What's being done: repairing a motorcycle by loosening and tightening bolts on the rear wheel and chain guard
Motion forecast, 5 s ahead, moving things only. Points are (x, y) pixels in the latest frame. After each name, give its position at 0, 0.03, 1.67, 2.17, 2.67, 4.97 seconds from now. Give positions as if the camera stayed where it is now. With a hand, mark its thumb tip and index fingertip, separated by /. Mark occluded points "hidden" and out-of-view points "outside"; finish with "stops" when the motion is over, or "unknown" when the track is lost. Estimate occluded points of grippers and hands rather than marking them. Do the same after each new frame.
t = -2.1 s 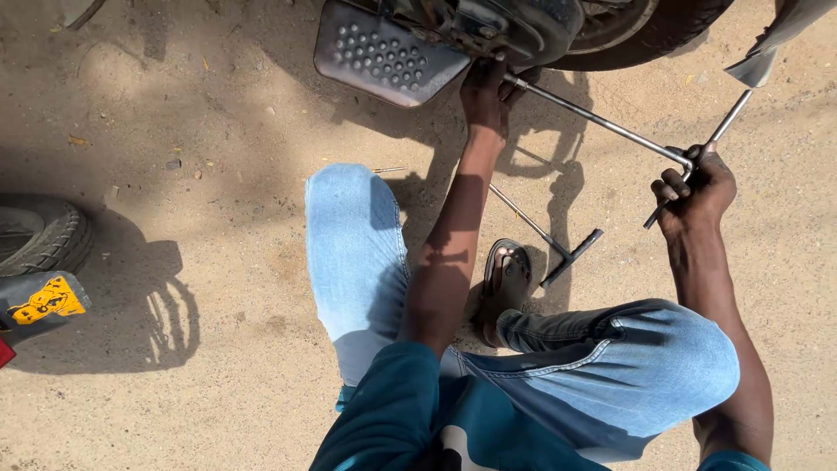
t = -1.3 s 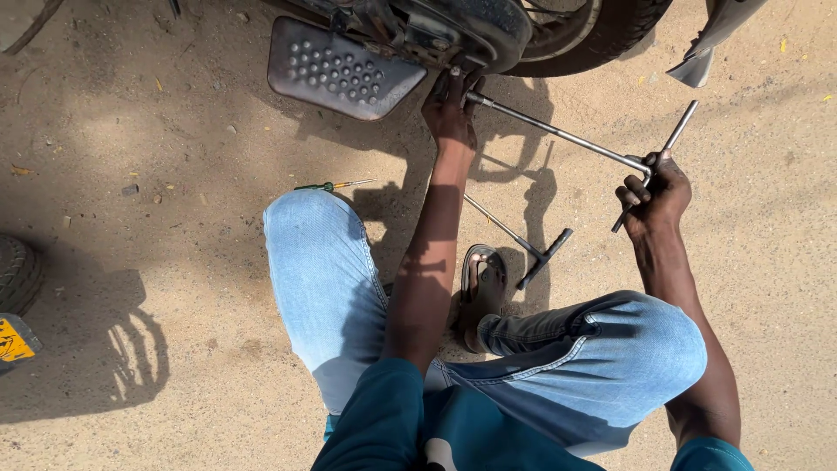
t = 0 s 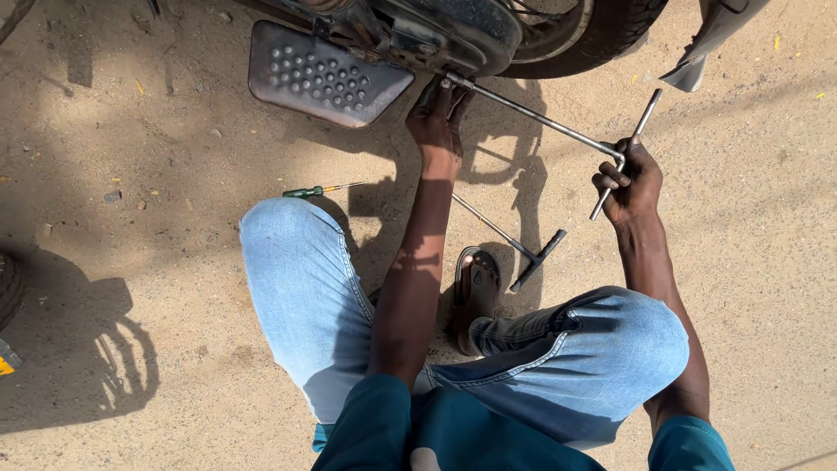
silver T-handle socket wrench: (549, 124) (549, 123) (536, 133) (529, 145) (492, 109) hidden
right hand: (635, 143)/(626, 147) (635, 142)/(626, 146) (614, 134)/(585, 143) (597, 171)/(598, 138) (574, 145)/(557, 146) unknown

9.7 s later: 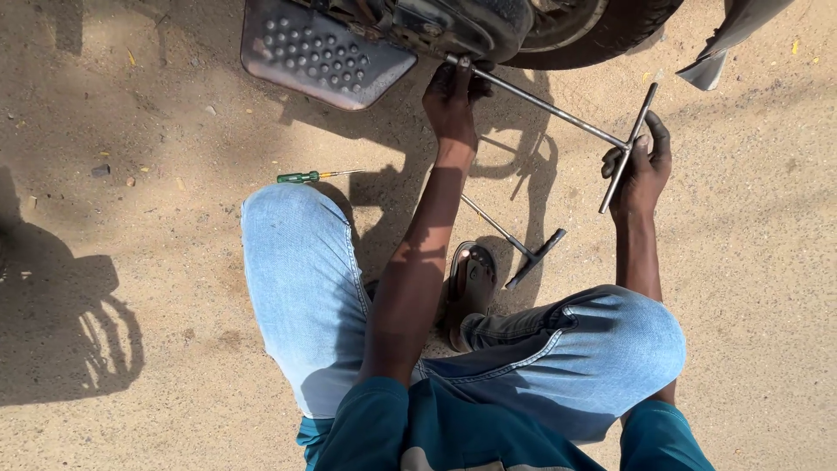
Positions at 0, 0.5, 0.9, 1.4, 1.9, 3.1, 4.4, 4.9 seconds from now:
silver T-handle socket wrench: (555, 111) (555, 118) (546, 119) (545, 110) (563, 103) (611, 158) (588, 176) (587, 176)
left hand: (466, 65)/(476, 64) (471, 69)/(478, 65) (470, 66)/(471, 64) (470, 66)/(470, 65) (467, 68)/(468, 60) (454, 58)/(453, 56) (468, 57)/(465, 55) (476, 53)/(474, 52)
right hand: (635, 135)/(632, 122) (634, 136)/(612, 143) (622, 156)/(614, 148) (624, 145)/(629, 125) (675, 122)/(665, 119) (729, 196)/(702, 196) (659, 192)/(647, 198) (649, 191)/(640, 198)

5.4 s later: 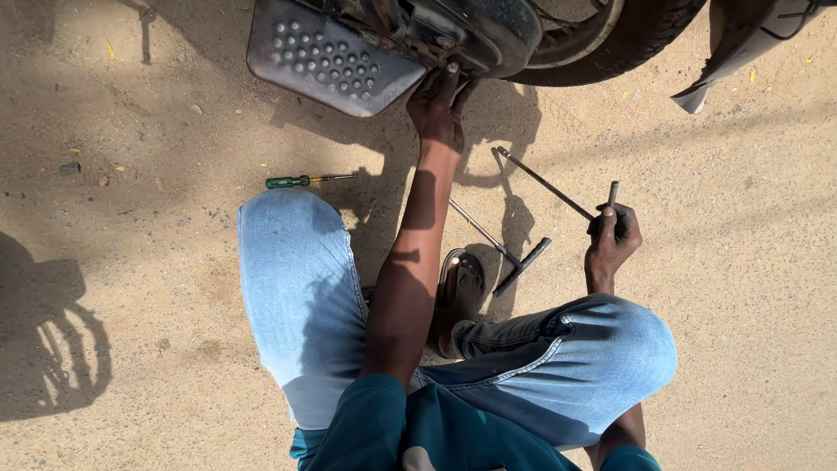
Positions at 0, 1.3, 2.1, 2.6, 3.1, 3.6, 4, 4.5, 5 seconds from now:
silver T-handle socket wrench: (555, 191) (550, 188) (553, 188) (552, 189) (552, 187) (549, 188) (553, 178) (554, 172) (549, 178)

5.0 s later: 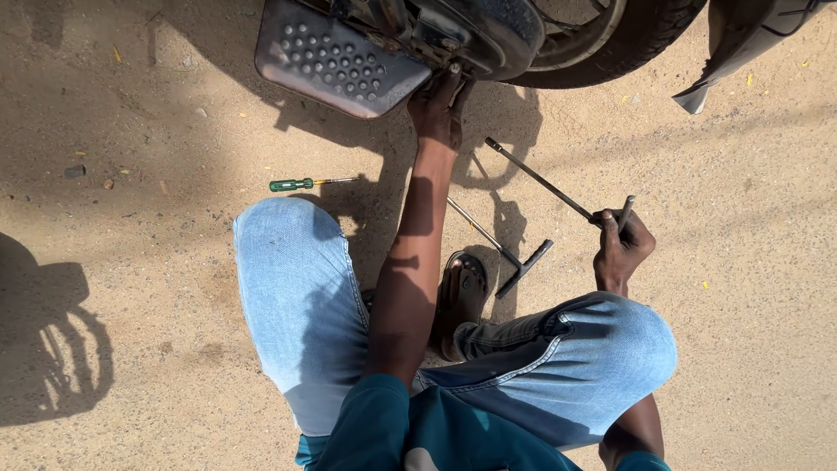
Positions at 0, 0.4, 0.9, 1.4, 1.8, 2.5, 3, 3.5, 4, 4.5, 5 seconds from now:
silver T-handle socket wrench: (549, 187) (551, 186) (551, 186) (547, 189) (556, 192) (541, 194) (537, 191) (523, 202) (414, 185) (411, 202) (415, 203)
left hand: (456, 74)/(450, 65) (449, 74)/(448, 66) (441, 64)/(438, 58) (454, 70)/(455, 68) (450, 67)/(451, 61) (457, 74)/(463, 68) (458, 82)/(470, 97) (487, 126)/(487, 133) (432, 108)/(443, 113) (427, 106)/(442, 102) (432, 109)/(442, 114)
right hand: (606, 211)/(603, 212) (607, 211)/(603, 211) (605, 212)/(603, 211) (601, 213)/(599, 212) (602, 214)/(601, 214) (561, 196)/(567, 192) (563, 207)/(560, 210) (551, 313)/(524, 289) (391, 265)/(393, 233) (399, 285)/(383, 259) (395, 283)/(381, 266)

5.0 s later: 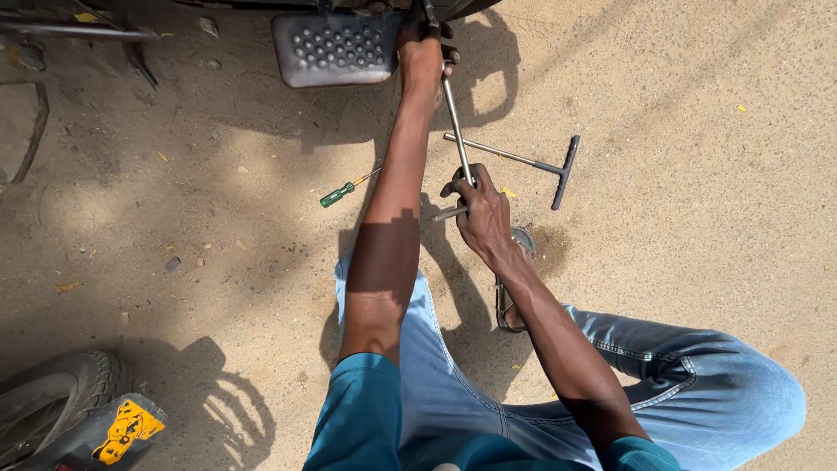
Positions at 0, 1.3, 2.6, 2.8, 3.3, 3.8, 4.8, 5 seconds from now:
silver T-handle socket wrench: (456, 128) (464, 127) (455, 109) (451, 106) (446, 108) stops
left hand: (432, 43)/(442, 44) (453, 21)/(454, 18) (466, 36)/(453, 45) (456, 53)/(444, 52) (440, 66)/(433, 56) (446, 58)/(439, 60) (444, 95)/(442, 97) (450, 88)/(448, 89)
right hand: (472, 203)/(453, 193) (473, 169)/(466, 160) (457, 168)/(464, 143) (454, 160)/(442, 144) (453, 185)/(462, 153) (439, 168)/(447, 151) (446, 166)/(447, 169) (453, 165)/(452, 161)

